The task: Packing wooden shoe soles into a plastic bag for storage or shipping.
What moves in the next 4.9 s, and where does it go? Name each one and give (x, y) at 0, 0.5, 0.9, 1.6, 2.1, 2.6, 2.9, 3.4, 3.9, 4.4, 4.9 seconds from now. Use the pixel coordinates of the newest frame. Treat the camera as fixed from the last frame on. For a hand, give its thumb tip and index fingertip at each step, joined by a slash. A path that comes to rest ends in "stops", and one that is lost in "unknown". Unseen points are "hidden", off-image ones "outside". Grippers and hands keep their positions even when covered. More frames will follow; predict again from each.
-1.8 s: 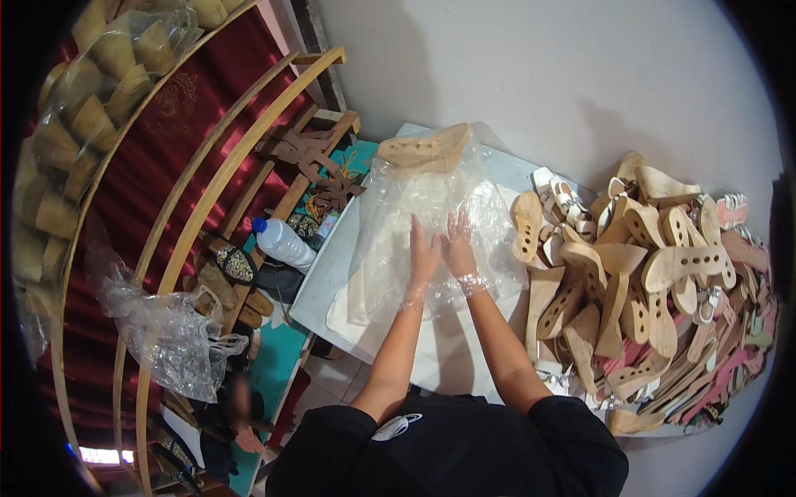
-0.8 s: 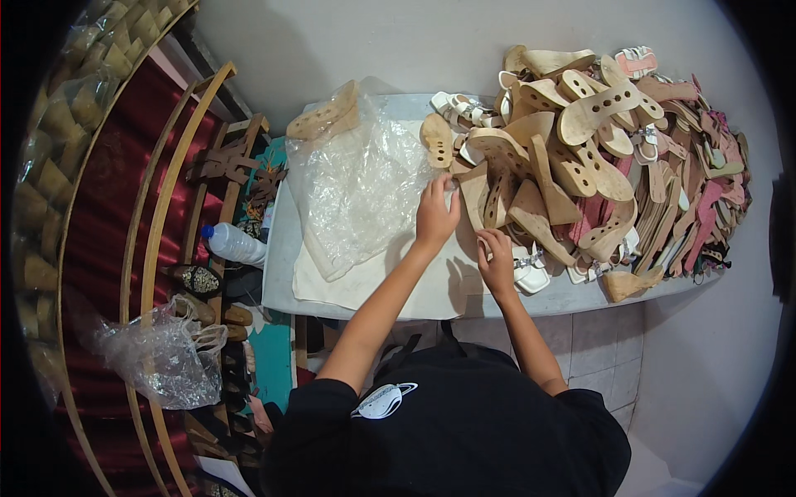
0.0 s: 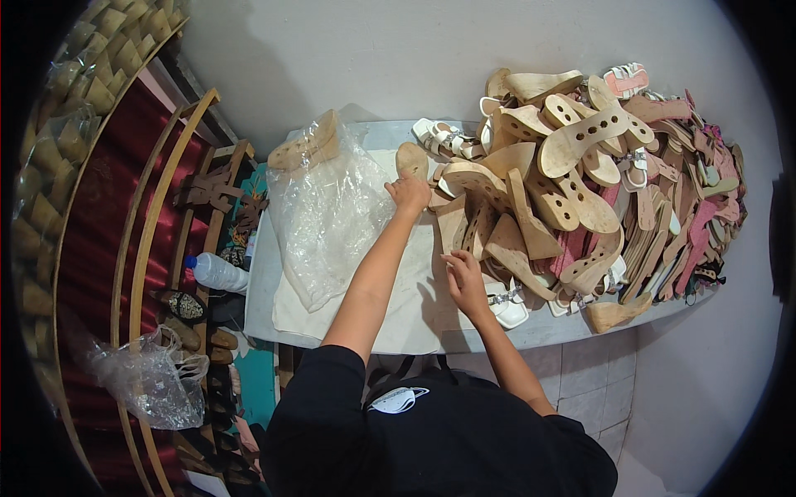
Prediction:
wooden wedge sole with holes: (412, 165) (417, 137) (388, 156) (394, 297) (395, 309) (396, 315) (404, 312) (403, 316) (378, 352) stops
wooden wedge sole with holes: (450, 224) (450, 224) (450, 224) (450, 224) (450, 224) (450, 224) (450, 224) (455, 227) (436, 240) (407, 293) (400, 300)
left hand: (425, 185)/(401, 173) (406, 149)/(390, 148) (390, 202)/(363, 184) (408, 333)/(390, 318) (417, 341)/(400, 314) (405, 329)/(411, 276) (408, 321)/(413, 284) (419, 318)/(407, 278) (406, 258)/(379, 222) (385, 311)/(366, 279) (382, 319)/(361, 289)
right hand: (451, 273)/(446, 259) (445, 270)/(441, 256) (455, 259)/(455, 240) (410, 305)/(411, 282) (412, 317)/(417, 291) (422, 341)/(425, 295) (444, 333)/(427, 289) (444, 260)/(460, 237) (467, 288)/(468, 258) (446, 312)/(423, 300) (408, 327)/(407, 294)

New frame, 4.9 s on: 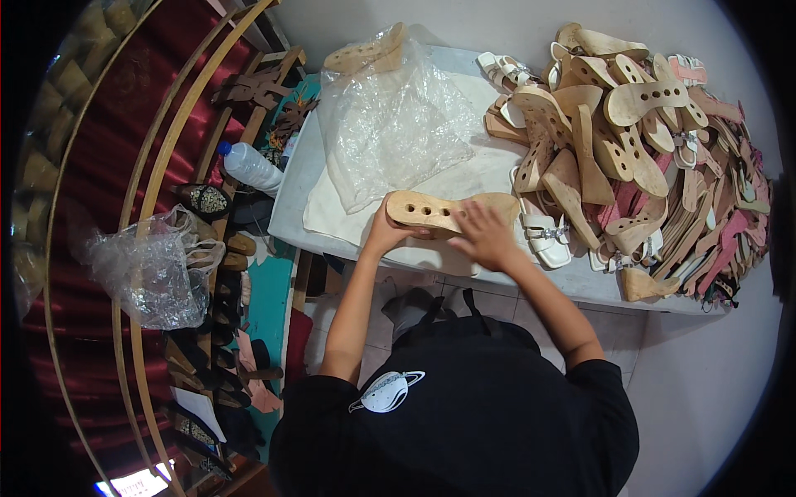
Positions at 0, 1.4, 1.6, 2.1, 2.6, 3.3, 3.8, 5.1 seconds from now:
clear plastic bag: (389, 122) (389, 122) (389, 122) (389, 122) (389, 122) (389, 122) (392, 113) (392, 105)
wooden wedge sole with holes: (429, 232) (429, 232) (429, 232) (429, 232) (431, 233) (433, 221) (430, 216) (415, 184)
wooden wedge sole with holes: (448, 212) (467, 217) (470, 219) (464, 217) (461, 218) (465, 203) (458, 192) (441, 165)
left hand: (425, 231)/(407, 196) (444, 234)/(448, 206) (450, 236)/(456, 209) (422, 241)/(402, 180) (419, 243)/(406, 192) (385, 211)/(396, 182) (374, 174)/(381, 163) (365, 179)/(372, 146)
right hand: (453, 242)/(457, 208) (489, 246)/(486, 187) (493, 249)/(492, 192) (509, 257)/(533, 195) (487, 253)/(499, 215) (494, 231)/(500, 200) (489, 218)/(493, 187) (470, 191)/(473, 163)

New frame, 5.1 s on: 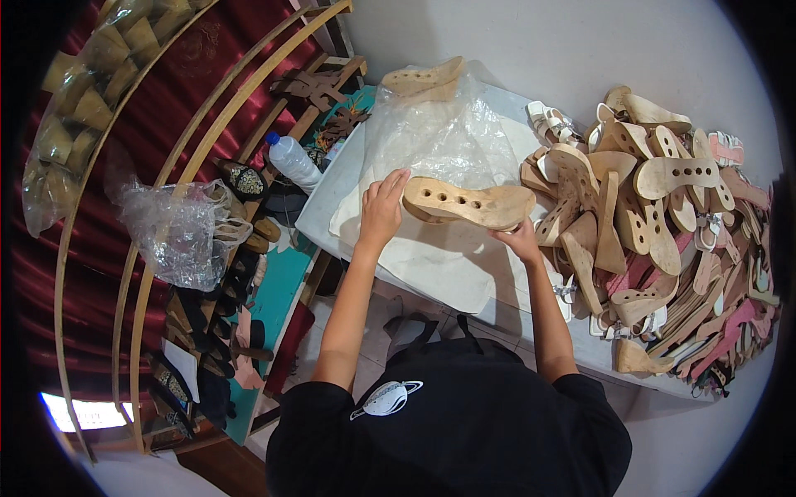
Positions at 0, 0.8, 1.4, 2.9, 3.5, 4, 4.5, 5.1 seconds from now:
clear plastic bag: (433, 139) (440, 129) (443, 115) (429, 82) (425, 57) (424, 50) (433, 113) (432, 112)
wooden wedge sole with holes: (435, 219) hidden hidden hidden hidden hidden hidden (420, 129)
wooden wedge sole with holes: (469, 204) (446, 185) (447, 174) (435, 127) (433, 116) (435, 107) (427, 109) (424, 115)
left hand: (395, 201)/(407, 172) (416, 188)/(425, 174) (422, 183)/(444, 152) (451, 178)/(472, 156) (443, 180)/(467, 158) (448, 183)/(471, 163) (470, 248)/(480, 234) (464, 182)/(456, 160)
right hand: (490, 234)/(500, 208) (462, 212)/(471, 185) (465, 200)/(474, 174) (452, 147)/(463, 124) (455, 132)/(464, 112) (454, 122)/(465, 102) (447, 117)/(457, 100) (447, 127)/(458, 108)

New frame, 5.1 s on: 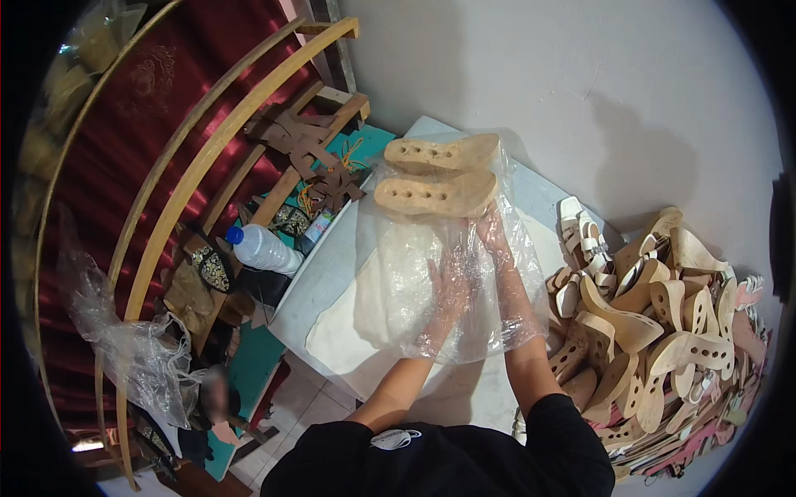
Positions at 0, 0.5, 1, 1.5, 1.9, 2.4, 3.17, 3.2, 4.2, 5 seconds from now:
wooden wedge sole with holes: (437, 195) (440, 190) (445, 190) (450, 189) (450, 187) (450, 187) (447, 186) (448, 186) (447, 185) (451, 179)
left hand: (469, 284)/(465, 255) (466, 279)/(458, 259) (412, 213)/(388, 208) (416, 210)/(389, 202) (421, 211)/(389, 199) (428, 227)/(392, 204) (420, 233)/(394, 200) (420, 234)/(394, 201) (426, 212)/(388, 188) (435, 196)/(394, 185)
right hand: (463, 221)/(481, 191) (465, 213)/(482, 180) (468, 213)/(490, 188) (476, 205)/(494, 187) (473, 210)/(492, 188) (472, 218)/(496, 206) (453, 226)/(492, 207) (453, 228)/(492, 209) (463, 216)/(494, 205) (478, 202)/(497, 193)

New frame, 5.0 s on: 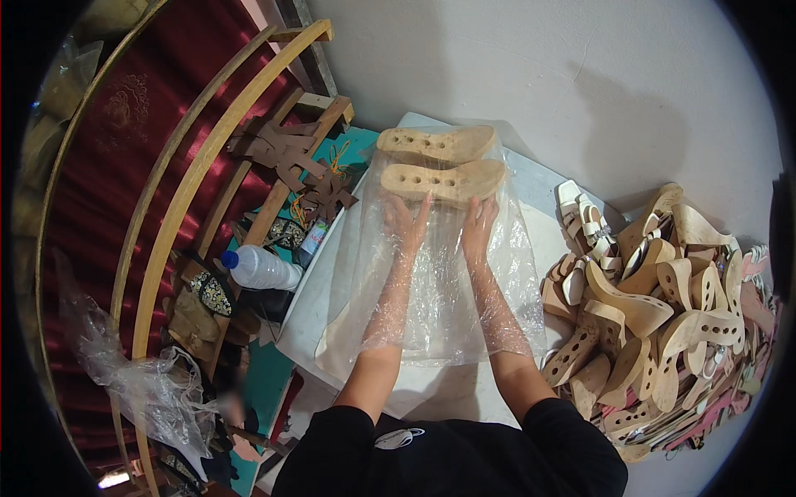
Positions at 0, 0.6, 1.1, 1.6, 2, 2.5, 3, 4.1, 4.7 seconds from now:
wooden wedge sole with holes: hidden (626, 360) (626, 360) (626, 360) (623, 368) (623, 385) (597, 414) (509, 445) (484, 451)
left hand: (429, 198)/(385, 190) (448, 268)/(432, 241) (461, 354)/(468, 324) (538, 392)/(553, 366) (633, 375)/(634, 331) (625, 367)/(641, 336) (572, 373)/(574, 340) (455, 383)/(440, 362) (444, 387)/(437, 368)
right hand: (473, 200)/(493, 188) (458, 264)/(476, 235) (469, 356)/(473, 331) (540, 405)/(552, 392) (599, 410)/(614, 402) (591, 394)/(632, 403) (603, 411)/(646, 407) (515, 415)/(546, 395) (497, 413)/(526, 388)

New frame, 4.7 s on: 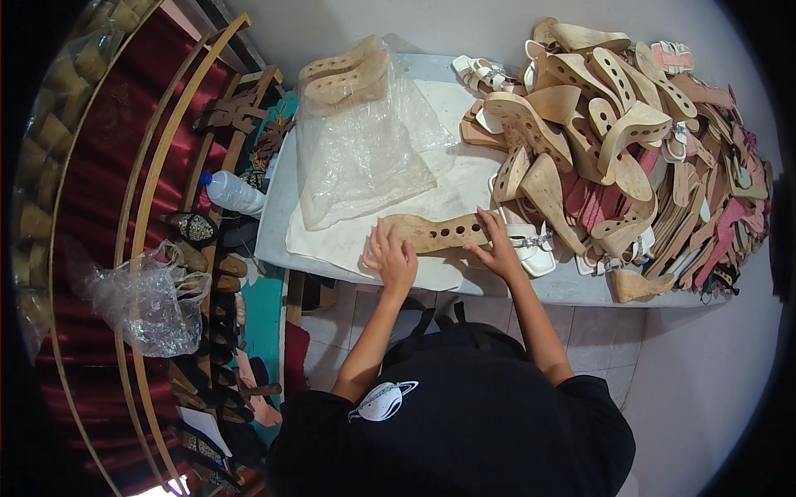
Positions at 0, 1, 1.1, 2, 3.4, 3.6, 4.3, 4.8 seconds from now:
pale wooden wedge sole with holes: (631, 134) (640, 126) (643, 124) (579, 90) (439, 229) (438, 229) (451, 227) (443, 227)
left hand: (408, 244)/(394, 225) (623, 144)/(629, 105) (629, 140)/(638, 101) (581, 121)/(548, 51) (415, 246)/(390, 207) (415, 250)/(389, 208) (433, 247)/(428, 220) (402, 258)/(358, 215)
right hand: (466, 248)/(480, 210) (589, 169)/(615, 156) (588, 157)/(618, 146) (589, 180)/(587, 150) (500, 250)/(481, 240) (489, 259)/(476, 240) (479, 228)/(489, 195) (486, 260)/(523, 211)

